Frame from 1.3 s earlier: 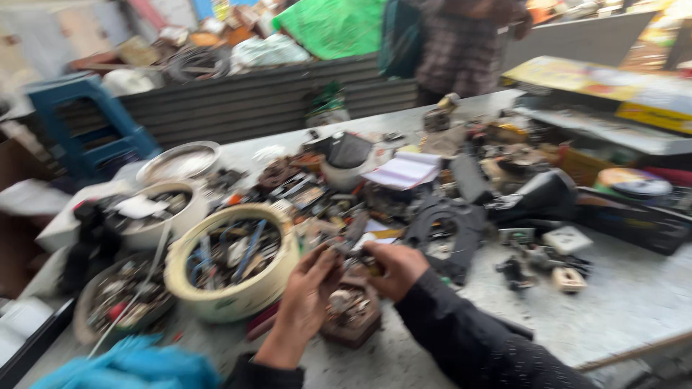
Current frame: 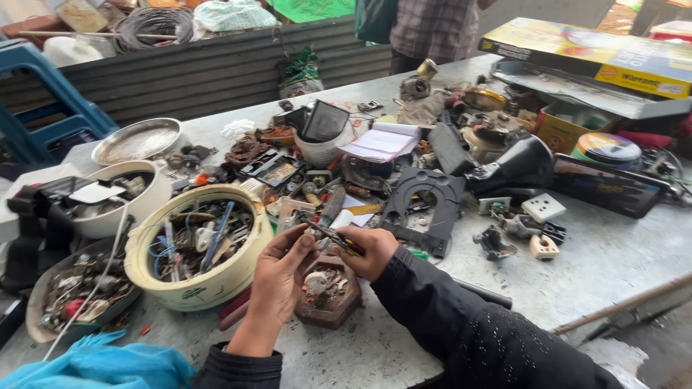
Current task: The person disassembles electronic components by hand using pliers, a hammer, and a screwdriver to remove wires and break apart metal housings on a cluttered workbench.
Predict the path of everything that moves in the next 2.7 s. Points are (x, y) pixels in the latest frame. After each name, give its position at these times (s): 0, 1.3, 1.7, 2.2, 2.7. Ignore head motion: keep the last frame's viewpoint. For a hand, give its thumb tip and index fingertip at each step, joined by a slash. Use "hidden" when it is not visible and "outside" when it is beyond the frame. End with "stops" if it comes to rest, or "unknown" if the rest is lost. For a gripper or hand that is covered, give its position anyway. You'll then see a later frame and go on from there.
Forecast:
left hand: (305, 239)/(308, 227) (305, 239)/(314, 231) (310, 240)/(317, 226) (319, 246)/(324, 226) (308, 238)/(312, 221)
right hand: (338, 253)/(337, 232) (339, 254)/(343, 226) (337, 251)/(342, 226) (337, 255)/(340, 225) (339, 262)/(332, 207)

